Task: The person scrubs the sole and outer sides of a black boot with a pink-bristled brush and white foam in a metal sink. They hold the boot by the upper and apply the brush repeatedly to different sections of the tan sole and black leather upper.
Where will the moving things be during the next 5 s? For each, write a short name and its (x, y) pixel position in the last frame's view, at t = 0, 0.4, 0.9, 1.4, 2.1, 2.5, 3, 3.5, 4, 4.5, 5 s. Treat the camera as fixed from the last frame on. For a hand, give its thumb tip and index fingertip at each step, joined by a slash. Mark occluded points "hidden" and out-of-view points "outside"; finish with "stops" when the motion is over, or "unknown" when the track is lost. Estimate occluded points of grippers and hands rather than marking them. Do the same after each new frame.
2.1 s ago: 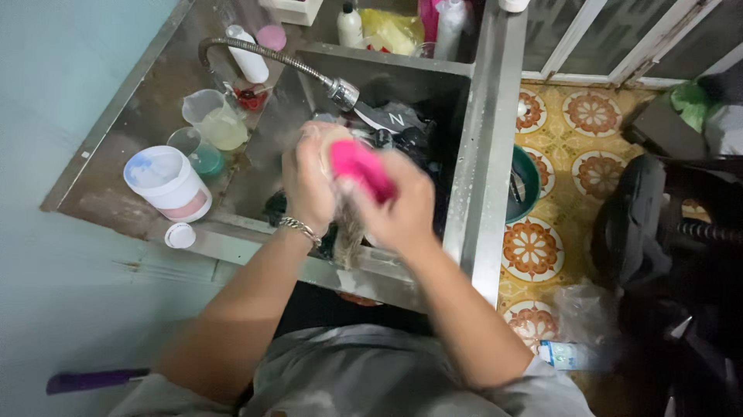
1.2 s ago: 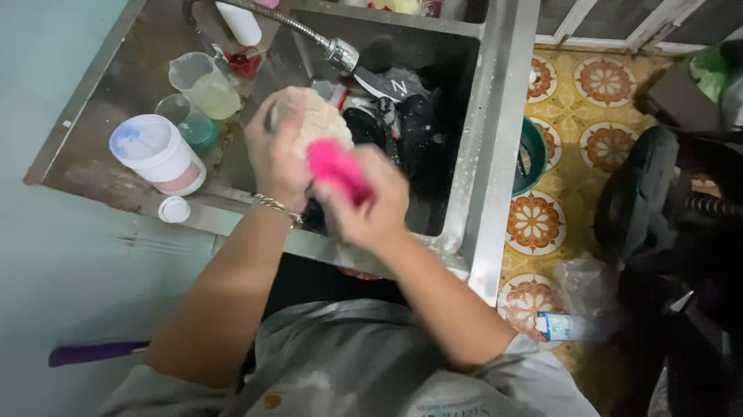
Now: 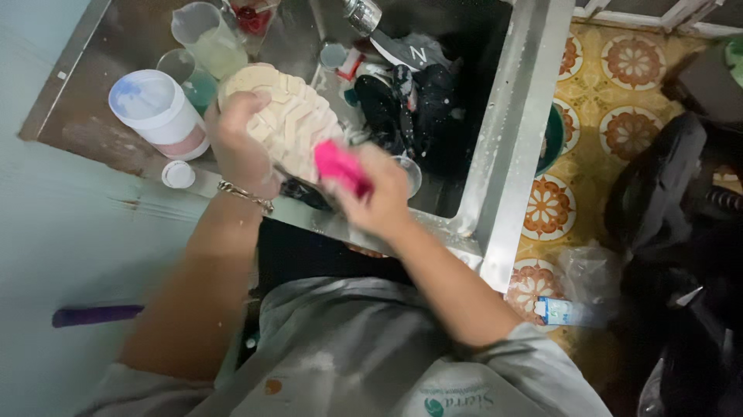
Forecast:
pink scrub brush: (341, 168) (359, 185) (377, 177) (366, 196) (358, 201) (355, 211) (354, 220) (362, 180) (351, 193) (311, 220) (335, 186)
black boot with tan sole: (290, 125) (289, 133) (258, 196) (262, 226) (267, 235) (266, 237) (264, 240) (275, 235) (274, 241) (276, 243) (284, 248)
left hand: (264, 92)/(252, 75) (259, 106)/(260, 76) (215, 234)/(209, 204) (222, 239)/(204, 230) (224, 307)/(223, 264) (204, 311)/(219, 264) (212, 303)/(215, 273) (223, 308)/(225, 263) (235, 271)/(232, 252) (251, 266)/(236, 248) (267, 275)/(243, 251)
right hand: (323, 182)/(340, 161) (350, 197)/(361, 193) (363, 186)/(378, 175) (360, 202)/(362, 192) (349, 213)/(366, 209) (341, 222)/(336, 216) (348, 216)/(341, 225) (350, 196)/(364, 184) (356, 202)/(351, 195) (302, 226)/(299, 232) (322, 200)/(332, 182)

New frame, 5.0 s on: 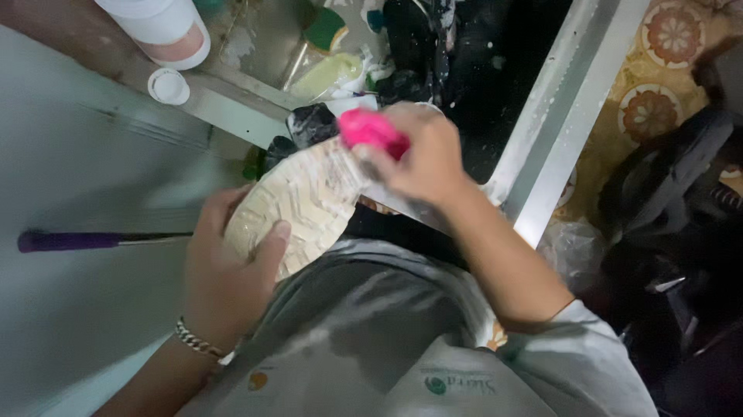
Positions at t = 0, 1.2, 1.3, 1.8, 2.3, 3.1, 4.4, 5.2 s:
pink scrub brush: (373, 133) (491, 76) (493, 76) (488, 68) (444, 87) hidden (422, 104) (515, 23)
black boot with tan sole: (302, 199) (360, 26) (362, 11) outside outside outside hidden hidden
black boot with tan sole: (409, 52) (409, 52) (409, 52) (409, 52) (396, 46) (377, 60) (402, 43) (429, 82)
left hand: (283, 230)/(254, 197) (349, 34)/outside (359, 11)/outside (431, 78)/(405, 65) (390, 59)/(381, 36) (328, 103)/(334, 24) (430, 14)/outside outside
right hand: (360, 150)/(365, 128) (501, 55)/(495, 63) (498, 50)/(496, 61) (487, 44)/(488, 53) (436, 106)/(441, 102) (401, 127)/(412, 129) (391, 130)/(421, 80) (496, 53)/outside

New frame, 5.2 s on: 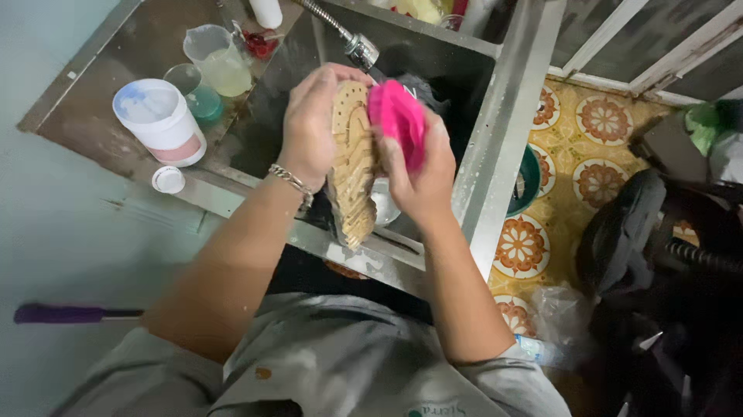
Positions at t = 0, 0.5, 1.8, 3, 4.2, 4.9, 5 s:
pink scrub brush: (397, 124) (368, 146) (407, 123) (392, 150) (379, 172) (353, 217) (346, 223)
black boot with tan sole: (352, 162) (353, 169) (361, 169) (356, 164) (336, 151) (344, 141) (345, 140)
left hand: (327, 73)/(362, 85) (336, 82)/(361, 89) (349, 87)/(375, 94) (346, 76)/(353, 87) (339, 123)/(336, 81) (343, 122)/(347, 83) (346, 123)/(350, 83)
right hand: (387, 142)/(408, 106) (347, 146)/(368, 131) (370, 137)/(387, 131) (369, 164)/(382, 150) (358, 184)/(374, 168) (359, 215)/(340, 211) (352, 222)/(334, 221)

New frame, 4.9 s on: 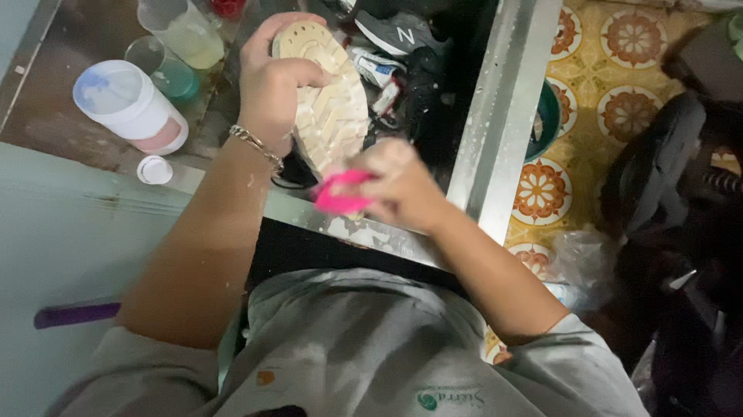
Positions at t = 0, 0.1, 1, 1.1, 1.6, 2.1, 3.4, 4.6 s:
pink scrub brush: (347, 192) (343, 198) (367, 188) (380, 171) (367, 195) (362, 208) (374, 194) hidden
black boot with tan sole: (325, 107) (327, 105) (328, 111) (328, 115) (333, 115) (321, 120) (271, 145) (291, 204)
left hand: (321, 83)/(320, 33) (325, 83)/(323, 33) (326, 81)/(314, 31) (321, 80)/(299, 28) (332, 75)/(309, 38) (309, 77)/(279, 37) (221, 107)/(225, 103) (258, 272)/(229, 231)
right hand: (354, 189)/(332, 188) (349, 196)/(328, 198) (368, 200)/(352, 192) (382, 176)/(378, 174) (371, 199)/(356, 197) (371, 204)/(357, 201) (370, 201)/(362, 191) (384, 178)/(390, 175)

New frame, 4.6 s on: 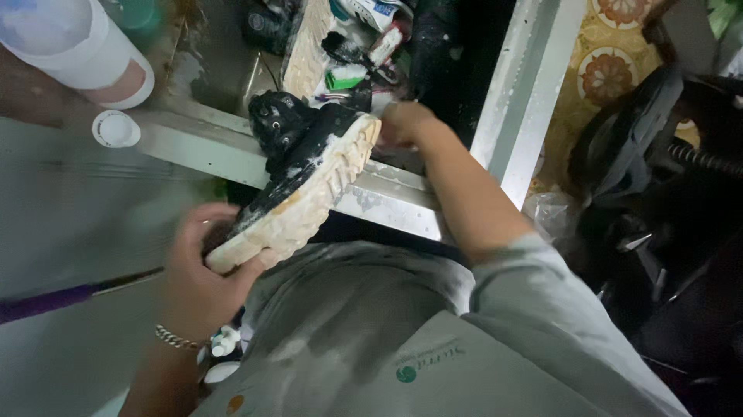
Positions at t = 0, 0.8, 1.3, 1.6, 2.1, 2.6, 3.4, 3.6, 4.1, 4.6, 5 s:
pink scrub brush: hidden (377, 102) (353, 129) (338, 136) (328, 118) (331, 112) (318, 111) (341, 98) (329, 131) (408, 82) (363, 98)
black boot with tan sole: (302, 180) (309, 171) (295, 183) (294, 185) (289, 184) (285, 177) (281, 185) (283, 181) (275, 184) (279, 178) (276, 184)
left hand: (269, 259)/(230, 212) (292, 226)/(274, 192) (285, 228)/(261, 193) (284, 218)/(256, 190) (287, 212)/(254, 193) (294, 210)/(257, 192) (260, 222)/(253, 212) (259, 223)/(251, 209) (266, 218)/(248, 211) (254, 217)/(246, 209) (258, 217)/(247, 201)
right hand: (382, 139)/(387, 135) (382, 77)/(376, 110) (372, 120)/(382, 143) (359, 106)/(366, 136) (345, 101)/(358, 128) (339, 104)/(360, 125) (350, 87)/(348, 117) (357, 76)/(346, 104) (343, 115)/(362, 134) (397, 75)/(421, 79) (350, 142)/(344, 125)

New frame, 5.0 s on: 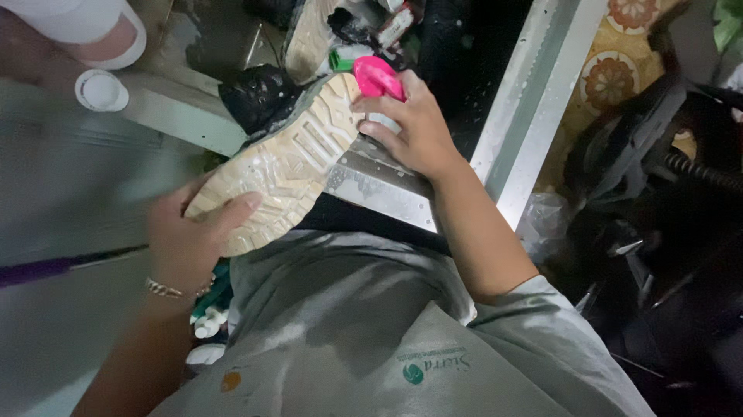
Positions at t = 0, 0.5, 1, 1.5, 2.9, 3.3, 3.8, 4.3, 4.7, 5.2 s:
pink scrub brush: (380, 80) (370, 76) (412, 77) (363, 136) (428, 67) (425, 79) (420, 99) (420, 99) (420, 99) (405, 74)
black boot with tan sole: (279, 166) (272, 163) (276, 157) (274, 157) (354, 123) (354, 120) (333, 135) (326, 135) (318, 134) (322, 124)
left hand: (257, 199)/(246, 181) (246, 185)/(234, 183) (245, 180)/(235, 173) (270, 182)/(232, 176) (338, 192)/(344, 174) (286, 158)/(295, 162) (365, 155)/(335, 116) (402, 185)/(394, 183) (395, 197)/(380, 191) (380, 177)/(364, 176)
right hand: (359, 126)/(353, 109) (352, 142)/(353, 128) (392, 111)/(400, 90) (352, 145)/(365, 129) (418, 77)/(438, 49) (406, 89)/(406, 80) (364, 196)/(389, 167) (372, 211)/(389, 193) (393, 198)/(406, 195) (393, 78)/(407, 76)

